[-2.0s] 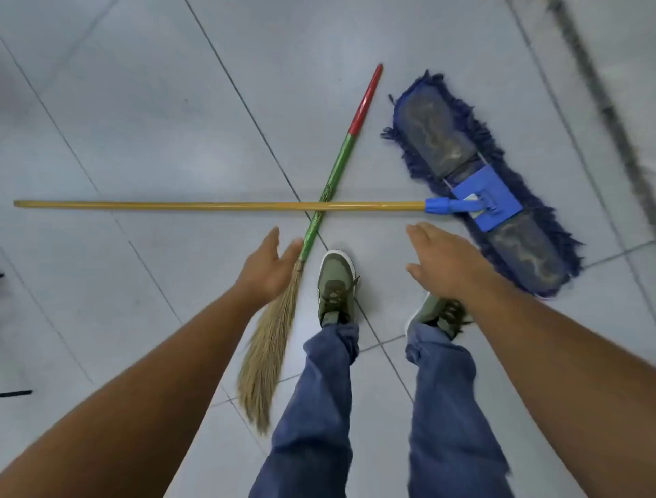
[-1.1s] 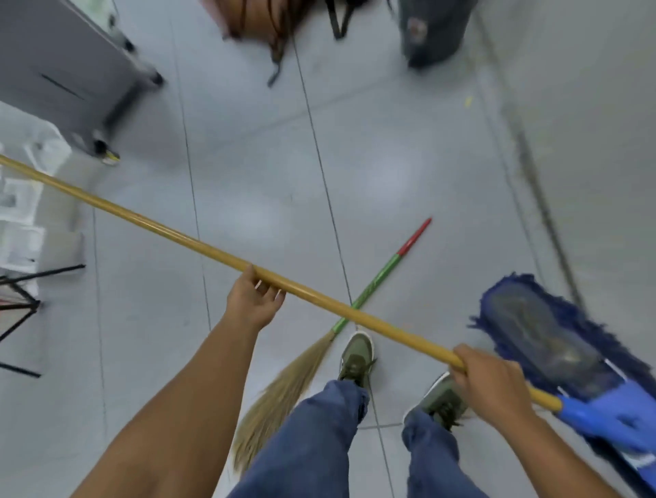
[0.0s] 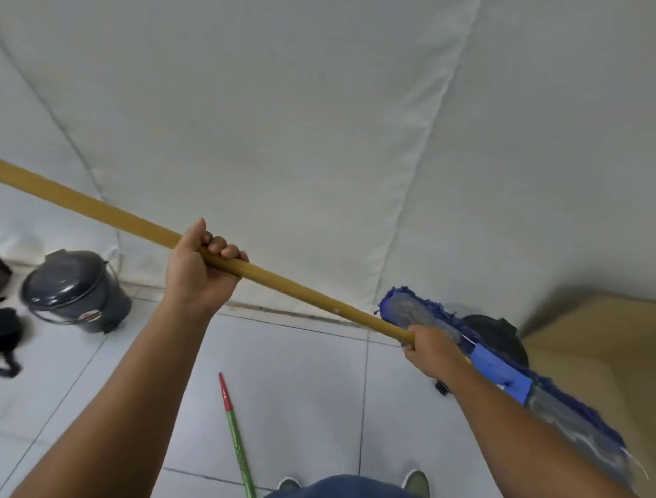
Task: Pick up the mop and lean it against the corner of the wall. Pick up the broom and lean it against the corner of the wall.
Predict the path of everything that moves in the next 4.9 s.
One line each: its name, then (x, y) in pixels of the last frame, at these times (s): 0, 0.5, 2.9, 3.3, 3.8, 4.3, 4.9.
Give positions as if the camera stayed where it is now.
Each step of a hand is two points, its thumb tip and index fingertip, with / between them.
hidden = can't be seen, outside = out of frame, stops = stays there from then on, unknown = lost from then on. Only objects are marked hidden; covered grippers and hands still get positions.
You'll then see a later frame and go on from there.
blue flat mop with yellow handle: (351, 313) (598, 416) outside outside outside stops
left hand: (205, 222)/(206, 243) (542, 260)/(541, 290) outside outside outside outside outside
right hand: (404, 346)/(407, 346) (579, 469)/(582, 471) outside outside outside outside outside

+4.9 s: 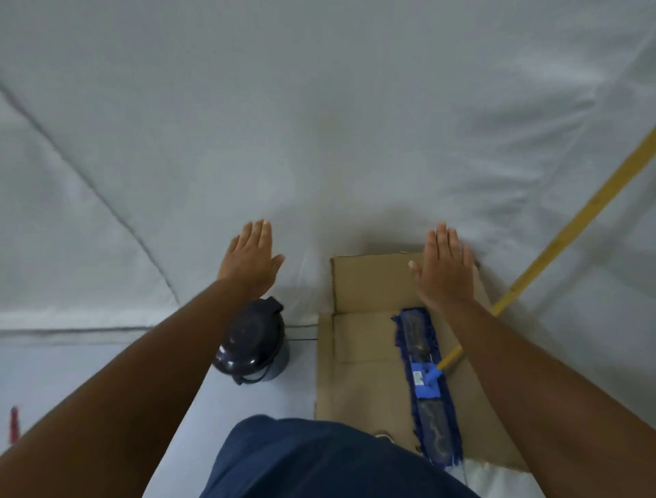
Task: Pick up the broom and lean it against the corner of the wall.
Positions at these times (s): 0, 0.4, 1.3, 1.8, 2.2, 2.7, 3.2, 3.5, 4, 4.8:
grass broom with green and red handle: (14, 426) (14, 426) (14, 426) (14, 426) outside outside outside outside outside outside
left hand: (269, 258)/(250, 227) outside outside outside outside outside outside outside outside outside
right hand: (405, 268)/(423, 236) (194, 312)/(193, 270) outside outside outside outside outside outside outside outside

